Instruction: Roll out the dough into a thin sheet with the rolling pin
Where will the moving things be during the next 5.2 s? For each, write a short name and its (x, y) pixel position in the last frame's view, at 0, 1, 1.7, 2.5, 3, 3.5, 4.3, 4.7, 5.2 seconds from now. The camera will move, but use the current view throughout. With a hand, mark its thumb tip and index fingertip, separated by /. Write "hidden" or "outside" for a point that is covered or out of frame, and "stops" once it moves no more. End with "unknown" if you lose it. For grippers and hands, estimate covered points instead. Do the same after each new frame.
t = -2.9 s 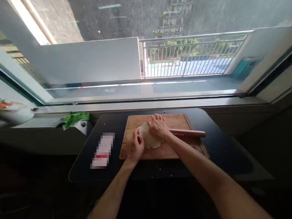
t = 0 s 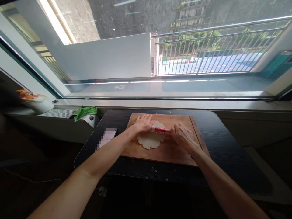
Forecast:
flat round sheet of pale dough: (151, 136) (153, 137) (153, 136) (155, 136) (154, 136) (153, 133) (153, 133) (153, 130) (149, 135)
wooden rolling pin with red and white label: (162, 131) (161, 134) (161, 125) (161, 130) (161, 129) (158, 120) (182, 121) (181, 120) (177, 123)
left hand: (154, 119)/(154, 114) (154, 124)/(154, 116) (155, 114)/(153, 107) (153, 118)/(149, 111) (153, 119)/(149, 113) (148, 107)/(149, 108) (151, 125)/(151, 122) (149, 122)/(149, 122) (134, 126)/(133, 128)
right hand: (173, 127)/(173, 131) (167, 126)/(167, 123) (168, 115)/(171, 110) (168, 122)/(169, 116) (167, 125)/(167, 119) (163, 120)/(163, 120) (186, 127)/(188, 125) (186, 127)/(189, 125) (182, 129)/(183, 128)

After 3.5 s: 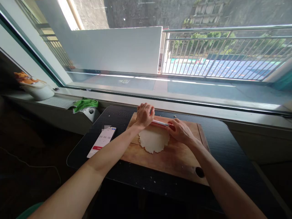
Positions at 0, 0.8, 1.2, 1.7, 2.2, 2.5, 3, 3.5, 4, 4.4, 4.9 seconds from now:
wooden rolling pin with red and white label: (162, 124) (187, 129) (186, 128) (181, 130) (155, 137) (155, 127) (156, 128) (156, 126) (157, 128) (157, 123) (156, 123)
left hand: (152, 109)/(153, 110) (153, 129)/(153, 125) (151, 126)/(151, 125) (135, 128)/(133, 130) (149, 130)/(149, 122) (152, 114)/(149, 109) (151, 115)/(149, 109) (152, 112)/(151, 108) (152, 119)/(152, 113) (151, 111)/(150, 105) (151, 111)/(150, 106)
right hand: (166, 125)/(167, 125) (191, 136)/(193, 134) (192, 136)/(194, 134) (186, 138)/(188, 136) (162, 132)/(161, 131) (163, 116)/(166, 112) (164, 115)/(167, 112) (165, 113)/(168, 109) (164, 117)/(167, 114) (166, 112)/(168, 110) (165, 113)/(167, 111)

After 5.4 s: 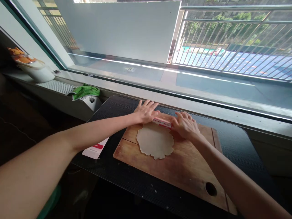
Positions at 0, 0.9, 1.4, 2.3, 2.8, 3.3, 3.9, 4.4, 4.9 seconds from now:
flat round sheet of pale dough: (155, 140) (156, 133) (168, 132) (164, 140) (161, 143) (162, 144) (163, 143) (163, 141) (162, 140)
wooden rolling pin with red and white label: (163, 123) (195, 126) (196, 130) (168, 138) (169, 131) (169, 134) (169, 132) (169, 128) (169, 124)
left hand: (158, 111)/(158, 104) (156, 124)/(157, 119) (165, 125)/(165, 123) (160, 133)/(161, 124) (163, 116)/(162, 108) (163, 122)/(163, 114) (162, 121)/(162, 114) (162, 118)/(162, 110) (163, 112)/(161, 104)
right hand: (173, 117)/(174, 113) (199, 136)/(202, 135) (202, 140)/(205, 137) (177, 133)/(179, 126) (176, 119)/(178, 114) (173, 125)/(175, 116) (179, 125)/(177, 122) (177, 122)/(178, 120) (178, 114)/(181, 109)

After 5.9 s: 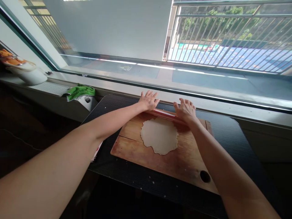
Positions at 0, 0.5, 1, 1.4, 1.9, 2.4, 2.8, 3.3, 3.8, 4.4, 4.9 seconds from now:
flat round sheet of pale dough: (159, 135) (160, 135) (160, 136) (159, 136) (160, 133) (161, 130) (159, 130) (156, 127) (162, 134) stops
wooden rolling pin with red and white label: (165, 115) (164, 116) (162, 119) (163, 115) (164, 112) (197, 121) (201, 123) (200, 123) (172, 129) (173, 128) (172, 122)
left hand: (158, 100)/(156, 93) (156, 105)/(156, 98) (155, 107)/(156, 102) (155, 102)/(156, 97) (151, 92)/(152, 90) (158, 118)/(160, 116) (163, 123)/(162, 119) (152, 119)/(151, 119) (146, 105)/(147, 107) (162, 112)/(161, 104) (162, 110)/(161, 101)
right hand: (175, 103)/(179, 100) (172, 107)/(175, 105) (170, 110)/(172, 108) (171, 106)/(174, 104) (176, 100)/(177, 101) (202, 129)/(205, 126) (206, 134)/(210, 129) (207, 134)/(209, 131) (186, 138)/(183, 131) (174, 121)/(174, 117) (178, 113)/(180, 108)

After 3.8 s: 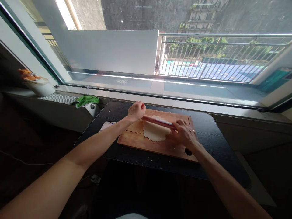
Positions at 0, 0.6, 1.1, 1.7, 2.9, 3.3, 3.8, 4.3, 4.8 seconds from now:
left hand: (143, 107)/(143, 108) (155, 112)/(154, 107) (155, 111)/(154, 105) (157, 114)/(155, 108) (156, 108)/(153, 104) (155, 106)/(155, 101) (155, 105)/(155, 102) (156, 108)/(155, 103) (156, 108)/(155, 104)
right hand: (174, 129)/(172, 125) (164, 118)/(165, 116) (167, 112)/(169, 109) (168, 116)/(168, 114) (168, 113)/(170, 111) (168, 110)/(171, 108) (167, 110)/(170, 108) (166, 113)/(168, 112) (167, 114)/(168, 112)

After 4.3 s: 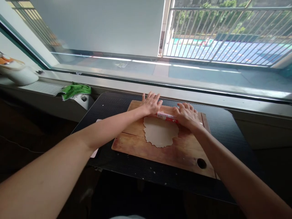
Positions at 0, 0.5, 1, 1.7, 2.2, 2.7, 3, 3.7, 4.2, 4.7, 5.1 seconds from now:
wooden rolling pin with red and white label: (168, 117) (168, 118) (170, 120) (169, 111) (169, 112) (170, 112) (169, 114) (169, 113) (169, 114) (171, 110) (191, 114)
left hand: (161, 101)/(160, 95) (162, 102)/(160, 96) (164, 106)/(166, 100) (163, 95)/(160, 88) (163, 96)/(159, 89) (164, 98)/(159, 90) (164, 102)/(160, 94) (163, 102)/(159, 94) (163, 103)/(160, 96) (162, 91)/(162, 89) (160, 115)/(166, 111)
right hand: (175, 108)/(176, 106) (176, 109)/(177, 106) (176, 110)/(176, 110) (178, 101)/(181, 99) (179, 103)/(182, 100) (177, 104)/(181, 99) (178, 106)/(180, 99) (176, 106)/(178, 102) (176, 107)/(178, 103) (182, 95)/(182, 96) (197, 122)/(198, 120)

